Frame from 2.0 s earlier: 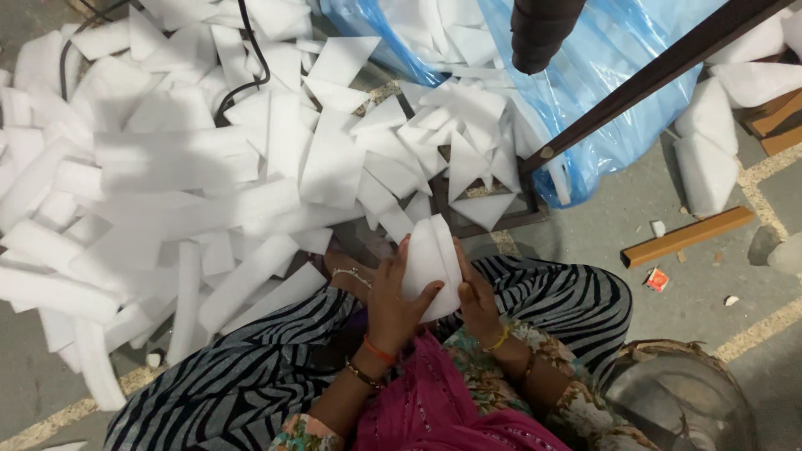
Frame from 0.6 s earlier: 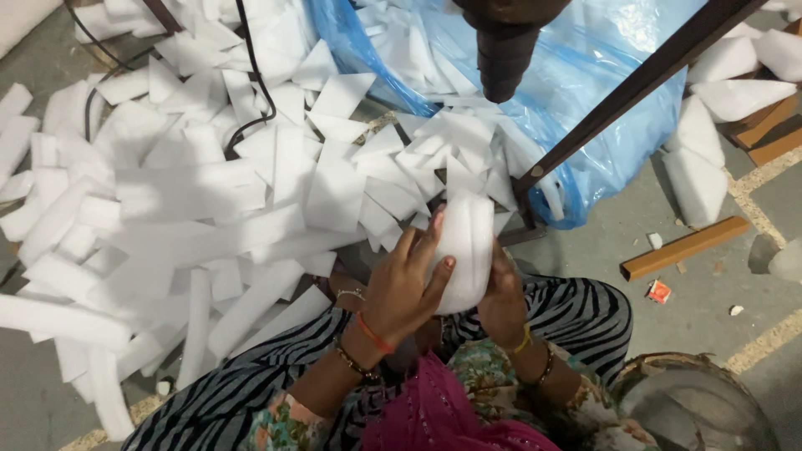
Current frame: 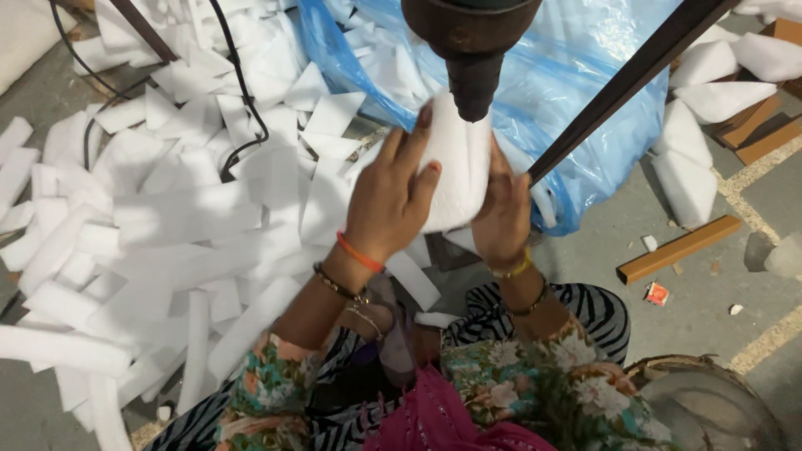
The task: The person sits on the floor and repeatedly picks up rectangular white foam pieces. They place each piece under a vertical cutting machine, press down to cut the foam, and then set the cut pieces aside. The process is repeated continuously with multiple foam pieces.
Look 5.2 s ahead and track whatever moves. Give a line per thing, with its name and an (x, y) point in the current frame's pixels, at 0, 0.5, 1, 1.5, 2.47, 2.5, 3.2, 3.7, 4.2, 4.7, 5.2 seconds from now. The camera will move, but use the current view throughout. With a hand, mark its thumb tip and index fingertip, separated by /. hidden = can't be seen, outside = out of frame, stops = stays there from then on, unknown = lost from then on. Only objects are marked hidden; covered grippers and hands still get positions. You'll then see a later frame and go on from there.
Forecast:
folded white foam corner piece: (456, 165) (451, 194) (433, 266) (423, 274) (400, 304) (400, 304) (425, 284) (468, 290) hidden hidden hidden
long white foam strip: (411, 277) (411, 277) (411, 277) (411, 277) (411, 277) (411, 277) (411, 277) (411, 277) (411, 277) (411, 277) (406, 249)
left hand: (436, 165)/(429, 104) (457, 224)/(410, 161) (443, 286)/(407, 247) (427, 283)/(403, 248) (380, 269)/(381, 264) (380, 269)/(381, 265) (428, 287)/(413, 259) (359, 255)/(354, 243) (370, 261)/(369, 255) (401, 291)/(400, 288) (417, 272)/(428, 257)
right hand: (528, 174)/(484, 133) (470, 226)/(478, 172) (453, 283)/(450, 246) (442, 286)/(438, 254) (410, 301)/(397, 277) (411, 299)/(397, 278) (435, 287)/(439, 235) (507, 308)/(507, 265) (627, 219)/(624, 202) (436, 225)/(440, 208) (440, 223)/(454, 213)

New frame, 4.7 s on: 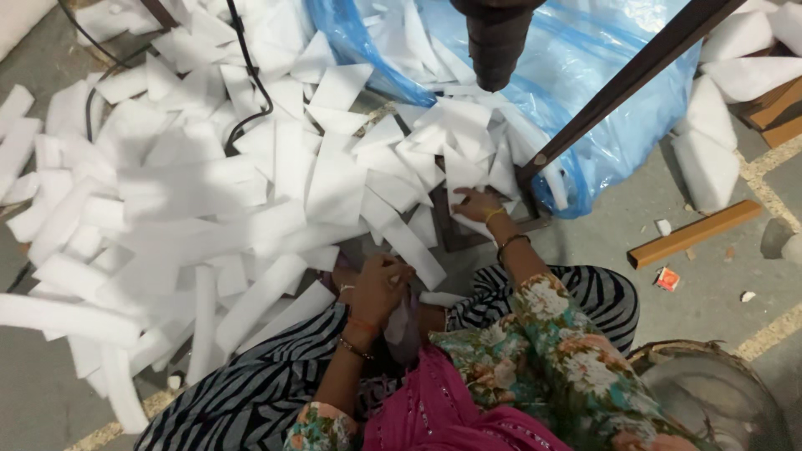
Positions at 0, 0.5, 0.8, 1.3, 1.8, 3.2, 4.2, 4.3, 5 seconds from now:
long white foam strip: (403, 239) (407, 235) (438, 234) (425, 318) (418, 301) (368, 287) (378, 283) (379, 284) (383, 288)
white foam triangle: (461, 170) (461, 170) (474, 181) (494, 174) (464, 196) (409, 247) stops
left hand: (408, 275)/(408, 272) (426, 256)/(437, 241) (431, 244)/(441, 216) (428, 277)/(430, 232) (419, 314)/(434, 284) (382, 236)/(382, 206) (383, 235)/(389, 207) (384, 235)/(391, 208) (377, 239)/(398, 216)
right hand: (447, 207)/(452, 190) (451, 205)/(465, 196) (463, 206)/(485, 174) (482, 208)/(467, 188) (465, 211)/(458, 190) (410, 265)/(422, 216) (416, 261)/(428, 217) stops

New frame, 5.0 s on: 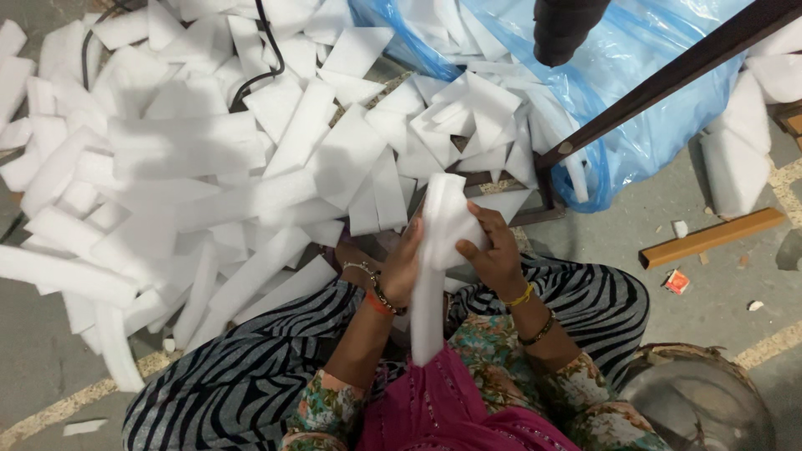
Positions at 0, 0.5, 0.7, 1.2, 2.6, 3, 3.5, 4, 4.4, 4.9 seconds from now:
long white foam strip: (430, 269) (430, 270) (432, 272) (467, 197) (402, 287) (374, 280) (379, 273) (352, 237) (406, 211) (384, 240)
white foam triangle: (456, 232) (456, 232) (458, 232) (493, 151) (429, 245) (351, 217) (366, 211) (315, 186) (358, 211) (416, 245)
white foam triangle: (505, 203) (505, 203) (505, 203) (505, 203) (505, 203) (505, 203) (479, 218) (362, 335) (327, 302) (344, 278)
left hand: (420, 220)/(438, 198) (425, 227)/(430, 192) (404, 218)/(434, 193) (400, 125)/(467, 93) (407, 229)/(384, 193) (304, 208)/(332, 191) (334, 206)/(368, 203) (290, 206)/(323, 192) (359, 198)/(341, 190) (367, 207)/(363, 183)
right hand: (458, 246)/(470, 207) (456, 245)/(466, 206) (459, 242)/(468, 205) (495, 161)/(505, 113) (428, 266)/(427, 211) (495, 188)/(501, 176) (489, 225)/(486, 203) (435, 280)/(412, 270) (430, 244)/(435, 216) (444, 240)/(461, 197)

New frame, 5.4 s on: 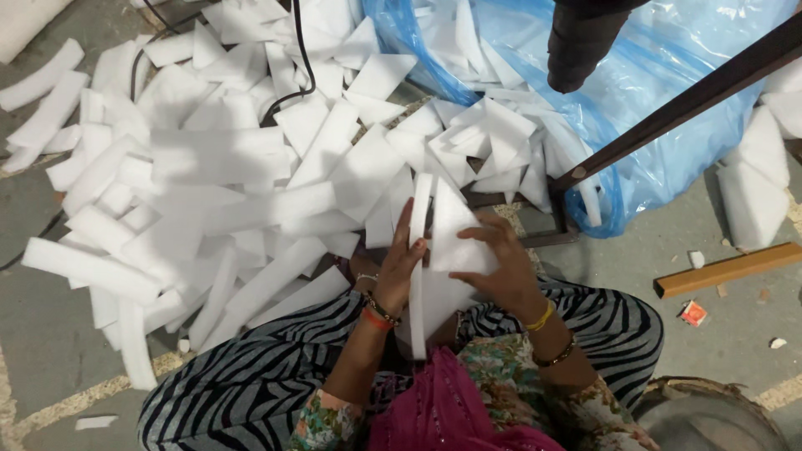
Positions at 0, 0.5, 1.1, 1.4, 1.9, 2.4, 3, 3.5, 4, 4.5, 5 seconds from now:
long white foam strip: (417, 267) (415, 270) (425, 269) (420, 265) (434, 269) (473, 204) (503, 195) (462, 250) (444, 253) (453, 235) (470, 161)
white foam triangle: (441, 298) (443, 302) (447, 296) (442, 294) (456, 294) (497, 241) (543, 233) hidden hidden hidden (435, 171)
white foam triangle: (456, 236) (449, 234) (455, 231) (451, 232) (467, 234) (532, 165) (585, 135) (511, 228) (477, 227) (478, 224) (486, 219)
left hand: (424, 243)/(410, 204) (436, 249)/(418, 208) (425, 248)/(418, 204) (422, 246)/(417, 201) (422, 249)/(433, 200) (439, 143)/(497, 116) (464, 126)/(502, 80) (482, 265)/(461, 213) (456, 246)/(440, 203) (463, 244)/(448, 199) (450, 247)/(433, 222)
right hand: (453, 277)/(465, 233) (455, 267)/(465, 226) (469, 262)/(476, 221) (466, 264)/(472, 224) (474, 253)/(481, 218) (523, 182)/(537, 145) (567, 159)/(573, 110) (511, 265)/(516, 214) (483, 257)/(485, 209) (471, 240)/(471, 219) (486, 227)/(473, 219)

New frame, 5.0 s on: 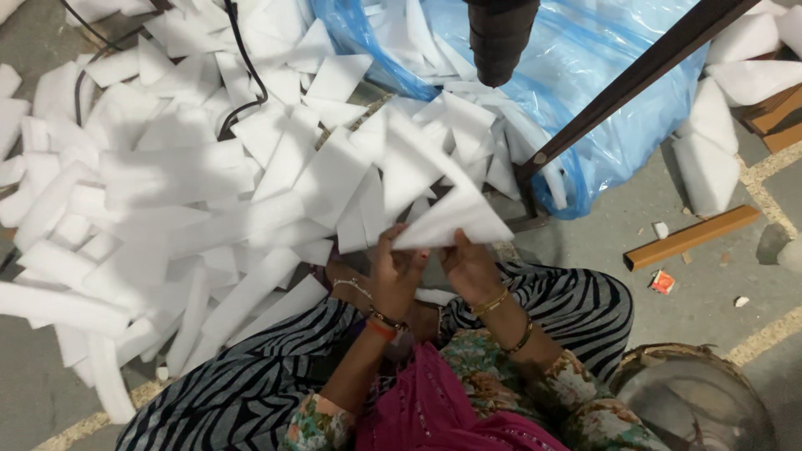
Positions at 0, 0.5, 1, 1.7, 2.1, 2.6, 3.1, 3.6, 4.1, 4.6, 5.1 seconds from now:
long white foam strip: (439, 163) (433, 219) (464, 233) (443, 243) (451, 239) (470, 219) (479, 117) (487, 130) (445, 229) (425, 253) (396, 242)
white foam triangle: (405, 175) (395, 188) (437, 196) hidden hidden hidden hidden hidden hidden hidden hidden
white foam triangle: (456, 223) (386, 251) (408, 228) (420, 237) (429, 240) (444, 226) (441, 126) (440, 140) (427, 225) (408, 232) (383, 238)
left hand: (425, 252)/(407, 227) (347, 223)/(360, 223) (431, 245)/(379, 205) (433, 260)/(405, 204) (423, 246)/(419, 205) (438, 226)/(443, 184) (430, 96)/(433, 82) (432, 93)/(441, 52) (423, 229)/(406, 189) (409, 251)/(388, 217) (374, 242)/(373, 238)
right hand: (460, 228)/(448, 220) (459, 231)/(470, 209) (467, 229)/(493, 197) (445, 249)/(448, 217) (457, 254)/(454, 220) (473, 244)/(466, 202) (544, 124)/(486, 76) (583, 128)/(499, 79) (442, 252)/(455, 199) (437, 257)/(431, 227) (402, 281)/(395, 260)

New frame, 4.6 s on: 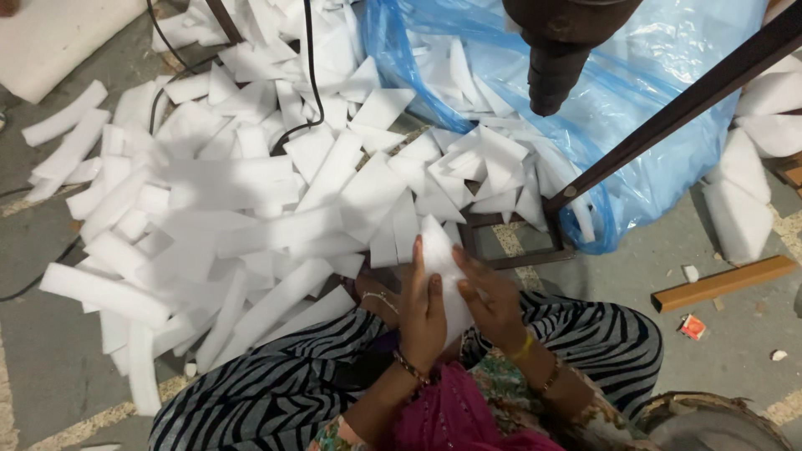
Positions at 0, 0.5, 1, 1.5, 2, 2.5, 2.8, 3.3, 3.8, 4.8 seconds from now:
long white foam strip: (451, 278) (419, 267) (461, 289) (493, 276) (474, 253) (472, 261) (476, 260) (488, 259) (528, 175) (499, 244)
white foam triangle: (436, 257) (407, 262) (446, 281) (467, 275) (449, 260) (453, 264) (459, 260) (468, 262) (493, 182) (479, 246)
left hand: (436, 275)/(418, 240) (397, 265)/(395, 261) (424, 279)/(437, 267) (464, 283)/(451, 256) (463, 279)/(435, 230) (465, 281)/(439, 235) (467, 278)/(446, 236) (468, 270)/(461, 234) (473, 176)/(502, 131) (475, 249)/(476, 197)
right hand: (462, 283)/(459, 253) (423, 305)/(418, 283) (477, 261)/(446, 262) (504, 250)/(510, 243) (484, 273)/(485, 236) (481, 273)/(480, 236) (485, 276)/(483, 238) (501, 280)/(493, 246) (565, 218)/(532, 155) (495, 264)/(510, 214)

